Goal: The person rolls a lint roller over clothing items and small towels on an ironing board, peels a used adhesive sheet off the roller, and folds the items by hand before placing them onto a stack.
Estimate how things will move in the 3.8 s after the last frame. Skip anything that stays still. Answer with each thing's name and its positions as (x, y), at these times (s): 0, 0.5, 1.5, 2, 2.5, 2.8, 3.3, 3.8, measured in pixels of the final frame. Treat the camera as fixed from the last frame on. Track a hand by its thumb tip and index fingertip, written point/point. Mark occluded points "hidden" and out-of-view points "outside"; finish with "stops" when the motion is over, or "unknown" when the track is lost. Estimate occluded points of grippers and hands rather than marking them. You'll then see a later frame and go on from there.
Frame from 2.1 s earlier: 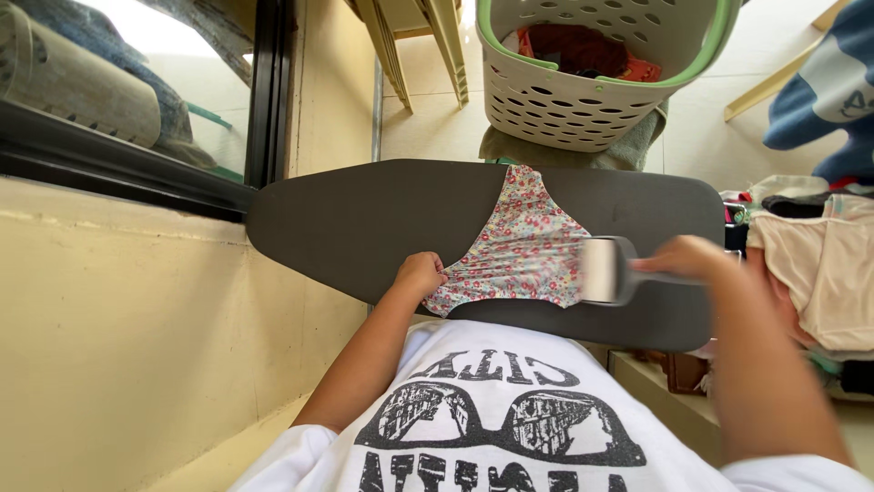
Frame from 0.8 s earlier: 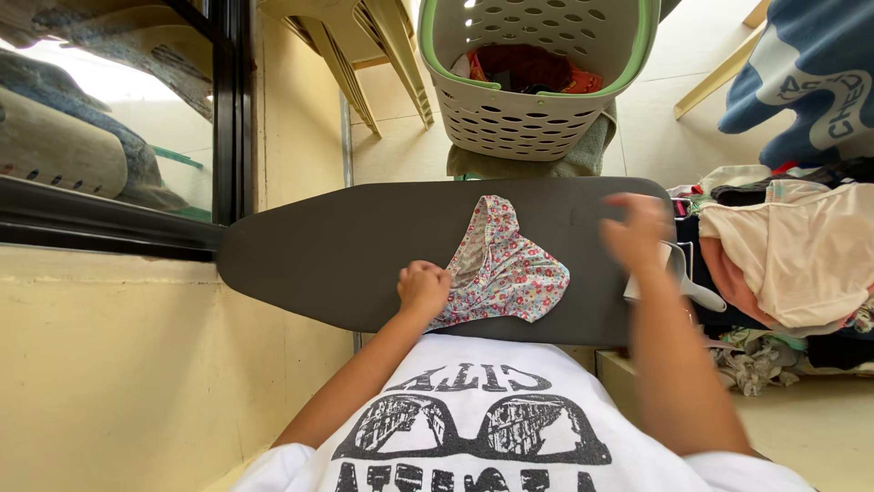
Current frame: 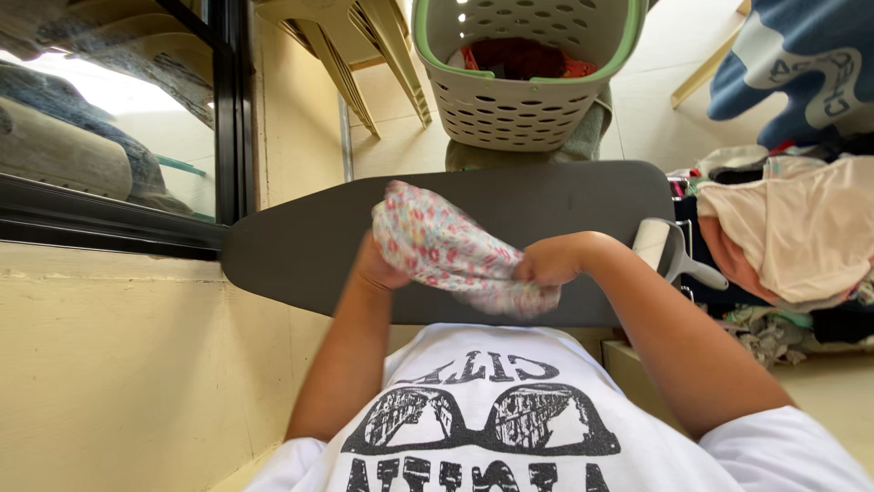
floral underwear: (453, 253) (504, 243) (519, 272) (529, 258) (518, 267) (513, 272) (517, 286) (501, 274)
gray lint roller: (669, 253) (669, 253) (628, 247) (456, 276) (503, 279) (615, 290) (604, 276) (583, 249)
left hand: (402, 222)/(425, 214) (412, 238)/(424, 233) (437, 298)/(424, 283) (424, 276)/(416, 266) (429, 268)/(411, 256) (414, 275)/(397, 261) (470, 301)/(463, 284) (491, 200)/(491, 194)
right hand: (544, 284)/(527, 290) (595, 288)/(614, 271) (649, 244)/(653, 210) (476, 274)/(485, 273) (528, 275)/(536, 270) (630, 287)/(646, 285) (622, 279)/(632, 282) (569, 286)/(586, 283)

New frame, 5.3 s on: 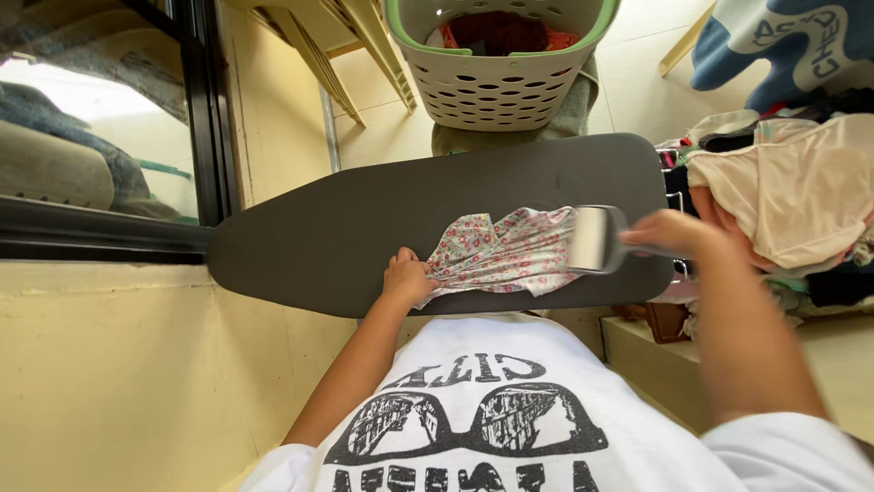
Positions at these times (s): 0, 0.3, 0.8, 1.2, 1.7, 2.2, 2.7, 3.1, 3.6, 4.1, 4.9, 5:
floral underwear: (503, 253) (532, 271) (719, 227) (824, 183) (828, 203) stops
gray lint roller: (601, 239) (610, 202) (615, 207) (619, 212) (603, 213) (624, 235) (623, 231) (619, 225) (609, 237) (603, 228) (640, 215) (641, 211)
white adhesive sheet: hidden hidden hidden hidden hidden hidden hidden (634, 226) (591, 213) (616, 215) (589, 213) (573, 205)
left hand: (438, 284)/(431, 271) (464, 274)/(477, 276) (689, 196)/(715, 193) (672, 176)/(683, 143) (615, 218)/(595, 183) (626, 210)/(620, 198) (625, 217)/(624, 210) (638, 218)/(629, 217) (568, 197)/(560, 204) (603, 209)/(597, 225) (534, 204)/(533, 208) (514, 196)/(516, 201)
right hand: (621, 239)/(638, 252) (631, 219)/(645, 204) (662, 249)/(664, 236) (825, 232)/(845, 202) (624, 205)/(631, 211) (637, 237)/(682, 247) (647, 240)/(691, 253) (645, 241)/(692, 254) (684, 228)/(691, 253) (692, 217)/(688, 245) (720, 216)/(696, 235) (718, 211)/(690, 238)

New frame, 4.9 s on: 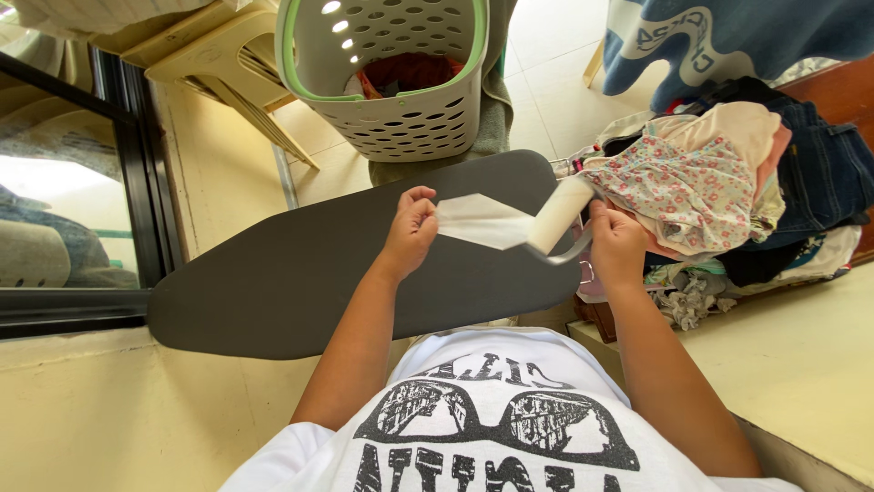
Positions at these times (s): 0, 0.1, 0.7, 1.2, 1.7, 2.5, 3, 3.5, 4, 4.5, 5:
gray lint roller: (565, 221) (569, 218) (517, 218) (505, 236) stops
white adhesive sheet: (483, 221) (470, 217) (421, 195) (510, 250) (644, 289) hidden hidden hidden hidden hidden hidden
laundry basket with green handles: (386, 71) (386, 71) (386, 71) (386, 71) (386, 71) (386, 71) (386, 71) (442, 76) (452, 137) (467, 135) (450, 128)
dark gray boxer briefs: hidden hidden hidden hidden hidden hidden hidden (442, 125) (442, 125) (442, 125) (399, 157)
bunch of red, brown and orange towels: (410, 75) (410, 75) (410, 75) (410, 75) (410, 75) (410, 75) (410, 75) (410, 75) (410, 75) (410, 75) (443, 105)
left hand: (434, 221)/(433, 225) (416, 217)/(417, 221) (360, 215)/(360, 217) (502, 214)/(521, 229) (626, 239)/(633, 265) (749, 326)/(740, 325) (710, 273)/(724, 275) (460, 156)/(447, 117) (447, 205)/(434, 188) (448, 194)/(425, 166) (389, 150)/(373, 143)
right hand: (591, 205)/(581, 227) (596, 203)/(584, 231) (523, 208)/(552, 190) (512, 244)/(515, 243) (664, 314)/(665, 307) (703, 430)/(695, 420) (661, 328)/(652, 326) (476, 167)/(469, 150) (462, 181)/(465, 184) (470, 146)/(475, 144) (472, 105)/(471, 101)

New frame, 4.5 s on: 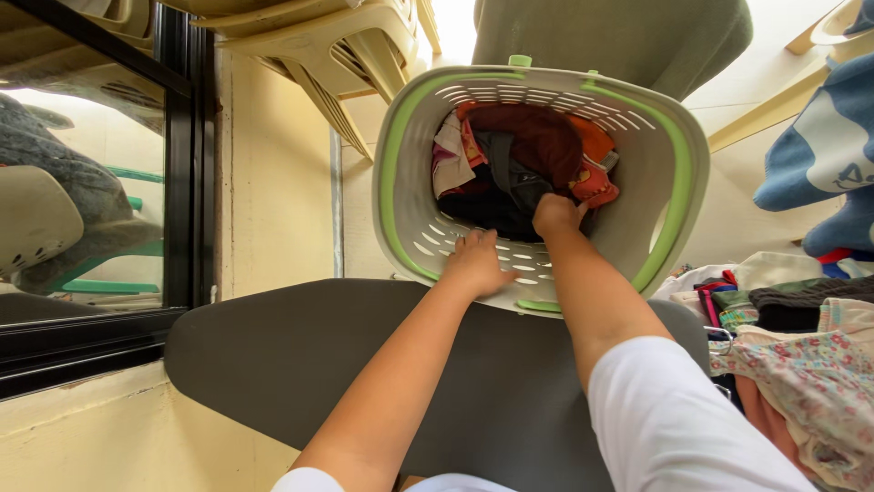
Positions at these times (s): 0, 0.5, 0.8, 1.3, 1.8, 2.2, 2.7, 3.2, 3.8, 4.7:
laundry basket with green handles: (538, 189) (522, 178) (513, 181) (511, 168) (523, 150) (530, 176) outside stops
dark gray boxer briefs: (508, 167) (455, 200) (458, 210) (455, 203) (468, 205) (468, 203) (473, 244) (252, 381) (339, 388) (480, 356)
bunch of red, brown and orange towels: (539, 145) (514, 145) (487, 143) (503, 138) (491, 146) (528, 162) (622, 389) outside outside outside
left hand: (518, 278)/(491, 233) (454, 213)/(435, 198) (456, 216)/(438, 198) (456, 212)/(432, 193) (466, 211)/(450, 184) (463, 213)/(444, 191) (446, 311)/(424, 282) outside/(216, 467) outside/(214, 471) (401, 425)/(419, 401)
right hand: (541, 203)/(545, 199) (554, 162)/(553, 156) (491, 195)/(486, 195) (533, 155)/(565, 138) (501, 171)/(535, 147) (543, 152)/(559, 133) (677, 364)/(651, 302) (314, 451)/(285, 431) (384, 389)/(389, 372) (562, 415)/(547, 403)

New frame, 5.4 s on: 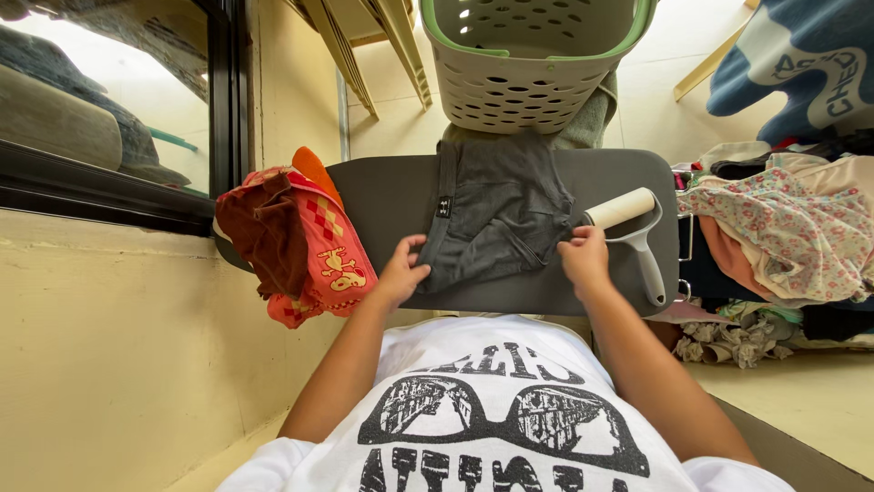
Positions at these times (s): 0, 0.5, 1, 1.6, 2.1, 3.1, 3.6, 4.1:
gray lint roller: (628, 223) (628, 223) (628, 223) (628, 223) (472, 293) (474, 237) (470, 231) (463, 223)
dark gray boxer briefs: (494, 212) (499, 216) (523, 224) (505, 228) (505, 220) (504, 251) (503, 264) (493, 263)
left hand: (429, 268)/(427, 241) (442, 273)/(443, 264) (449, 280)/(453, 268) (448, 303)/(433, 281) (444, 293)/(427, 277) (451, 297)/(453, 282) (457, 291)/(454, 269) (451, 289)/(445, 262)
right hand: (556, 249)/(571, 237) (512, 247)/(510, 235) (584, 296)/(576, 288) (614, 258)/(637, 242) (496, 289)/(505, 285) (495, 234)/(507, 234) (495, 227)/(508, 224) (482, 218)/(497, 215)

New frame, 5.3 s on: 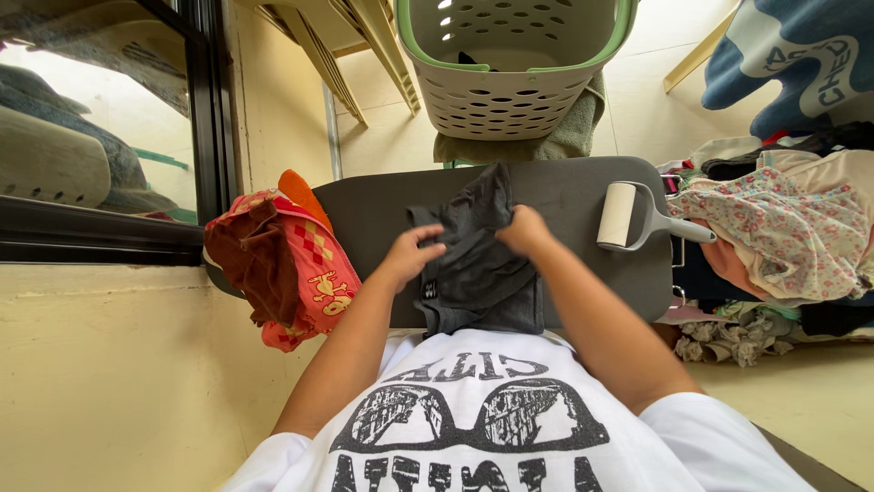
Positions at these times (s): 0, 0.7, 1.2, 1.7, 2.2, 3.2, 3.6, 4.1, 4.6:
gray lint roller: (634, 219) (634, 219) (532, 241) (608, 286) (624, 281) (631, 255) (563, 229) (542, 229) (650, 243)
dark gray boxer briefs: (478, 257) (501, 227) (490, 245) (499, 239) (507, 240) (504, 263) (495, 266) (489, 276) (495, 256)
left hand: (443, 249)/(444, 226) (420, 290)/(435, 285) (423, 302)/(419, 287) (420, 296)/(407, 290) (432, 309)/(432, 298) (453, 313)/(454, 302) (444, 293)/(441, 272) (441, 280)/(429, 254) (474, 251)/(487, 235)
right hand: (493, 233)/(510, 210) (570, 284)/(553, 282) (549, 269)/(558, 256) (609, 283)/(625, 280) (617, 282)/(635, 276) (642, 249)/(655, 253) (577, 227)/(591, 228) (563, 229)/(574, 236) (472, 268)/(473, 248)

